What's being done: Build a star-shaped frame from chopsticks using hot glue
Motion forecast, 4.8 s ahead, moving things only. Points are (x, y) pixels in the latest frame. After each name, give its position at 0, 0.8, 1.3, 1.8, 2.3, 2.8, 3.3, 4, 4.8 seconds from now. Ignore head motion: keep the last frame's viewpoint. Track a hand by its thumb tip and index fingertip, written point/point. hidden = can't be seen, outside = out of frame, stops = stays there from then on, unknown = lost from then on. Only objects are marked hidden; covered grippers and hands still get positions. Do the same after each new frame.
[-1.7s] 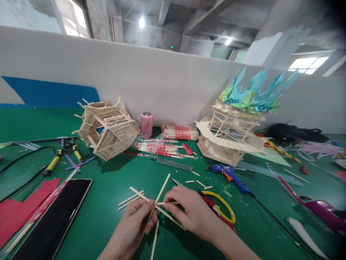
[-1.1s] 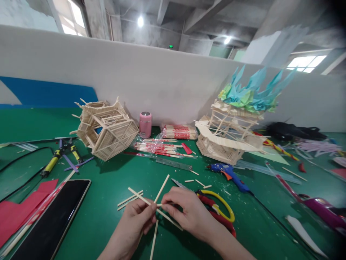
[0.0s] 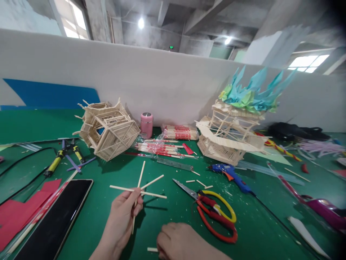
crossed chopstick frame: (138, 191) (163, 217) (163, 218) (164, 220) (163, 219) (163, 218) (147, 199) stops
short chopstick piece: (155, 250) (155, 193) (153, 198) (152, 202) (150, 201) (150, 200) (132, 188) stops
short chopstick piece: (152, 182) (179, 216) (181, 221) (183, 223) (182, 221) (181, 221) (163, 196) (159, 190) (160, 191)
left hand: (144, 187)/(142, 196) (171, 212)/(164, 223) (175, 214)/(165, 226) (173, 215)/(164, 228) (171, 214)/(162, 227) (169, 212)/(162, 226) (152, 193)/(149, 206) (149, 191)/(146, 203) (151, 192)/(147, 205)
right hand: (157, 257)/(159, 248) (155, 190)/(157, 196) (154, 196)/(153, 202) (151, 198)/(148, 202) (149, 197)/(147, 201) (149, 194)/(145, 201) (174, 164)/(170, 163) (181, 173)/(177, 172) (180, 175)/(175, 174)

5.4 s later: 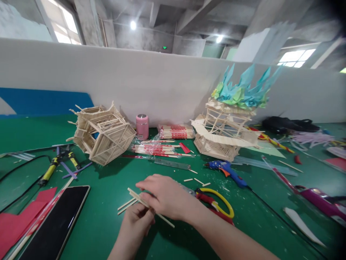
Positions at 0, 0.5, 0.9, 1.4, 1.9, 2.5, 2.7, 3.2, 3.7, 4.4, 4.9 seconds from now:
crossed chopstick frame: (150, 208) (126, 191) (134, 195) (153, 208) (157, 212) (152, 207) (150, 206) (151, 207) (151, 207) (148, 205) (156, 212)
short chopstick piece: (137, 196) (173, 160) (155, 187) (167, 179) stops
short chopstick piece: (147, 185) (139, 179) (147, 183) (168, 198) (171, 205) (167, 211) (167, 211) (166, 211) (167, 211) (165, 208) (170, 214)
left hand: (159, 206)/(153, 219) (134, 188)/(134, 193) (139, 190)/(139, 195) (158, 201)/(158, 210) (162, 204)/(160, 214) (158, 202)/(156, 211) (156, 201)/(154, 211) (156, 202)/(154, 210) (157, 202)/(154, 212) (154, 200)/(151, 208) (162, 206)/(161, 213)
right hand: (144, 194)/(137, 192) (169, 163)/(163, 161) (159, 191)/(154, 189) (184, 200)/(179, 193) (183, 201)/(178, 195) (179, 211)/(173, 215) (181, 206)/(173, 212) (176, 213)/(174, 225) (176, 214)/(177, 227) (186, 202)/(178, 207) (179, 216)/(175, 226)

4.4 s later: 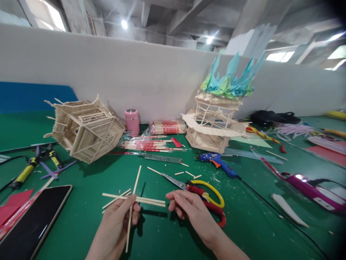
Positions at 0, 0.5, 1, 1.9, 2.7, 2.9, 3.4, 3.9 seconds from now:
crossed chopstick frame: (133, 199) (142, 205) (137, 203) (139, 203) (150, 209) (149, 207) (150, 206) (151, 205)
short chopstick piece: (151, 200) (156, 207) (155, 198) (157, 199) (161, 208) (168, 201) (179, 205) (179, 205)
red and yellow scissors: (195, 191) (195, 191) (195, 192) (199, 180) stops
left hand: (140, 193)/(137, 202) (148, 198)/(148, 206) (144, 196)/(142, 204) (146, 198)/(144, 203) (157, 202)/(154, 215) (155, 201)/(153, 213) (153, 202)/(156, 212) (155, 202)/(158, 211)
right hand: (173, 192)/(166, 199) (166, 208)/(162, 218) (202, 194)/(196, 188) (208, 189)/(203, 179) (167, 210)/(160, 208) (173, 201)/(166, 202) (200, 183)/(196, 180) (221, 166)/(221, 164)

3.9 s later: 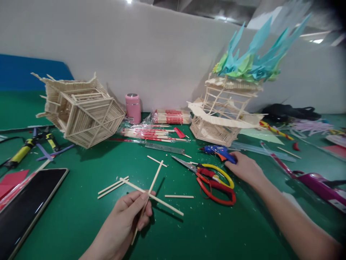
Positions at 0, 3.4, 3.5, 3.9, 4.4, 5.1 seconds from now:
crossed chopstick frame: (149, 194) (151, 196) (151, 196) (150, 196) (145, 191) (139, 186)
blue hot glue gun: (222, 153) (204, 189) (203, 190) (213, 178) (222, 169) (232, 161)
left hand: (153, 192)/(155, 201) (154, 194)/(152, 211) (154, 194)/(152, 210) (153, 193)/(153, 206) (148, 187)/(147, 205) (142, 184)/(141, 199)

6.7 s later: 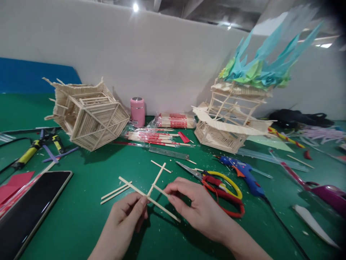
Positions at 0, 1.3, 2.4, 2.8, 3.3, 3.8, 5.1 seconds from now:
short chopstick piece: (163, 192) (165, 198) stops
left hand: (150, 196)/(148, 216) (152, 199)/(150, 219) (151, 200)/(149, 222) (153, 201)/(150, 221) (153, 203)/(150, 222) (154, 198)/(150, 220) (154, 198)/(150, 219)
right hand: (171, 195)/(165, 198) (177, 202)/(165, 202) (178, 201)/(167, 201) (178, 202)/(167, 204) (177, 202)/(167, 204) stops

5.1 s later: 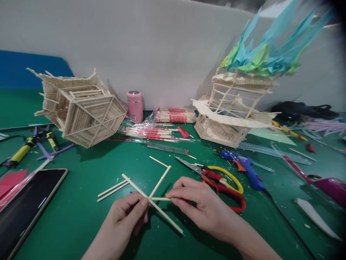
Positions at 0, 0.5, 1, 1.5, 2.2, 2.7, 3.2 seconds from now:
left hand: (152, 195)/(148, 216) (152, 195)/(147, 219) (152, 196)/(148, 218) (151, 194)/(149, 214) (151, 198)/(151, 214) (151, 196)/(151, 212) (153, 199)/(155, 211)
right hand: (174, 199)/(163, 203) (172, 195)/(161, 195) (171, 197)/(162, 201) (175, 191)/(166, 194) (172, 196)/(163, 199) (171, 194)/(163, 200) (171, 193)/(162, 199)

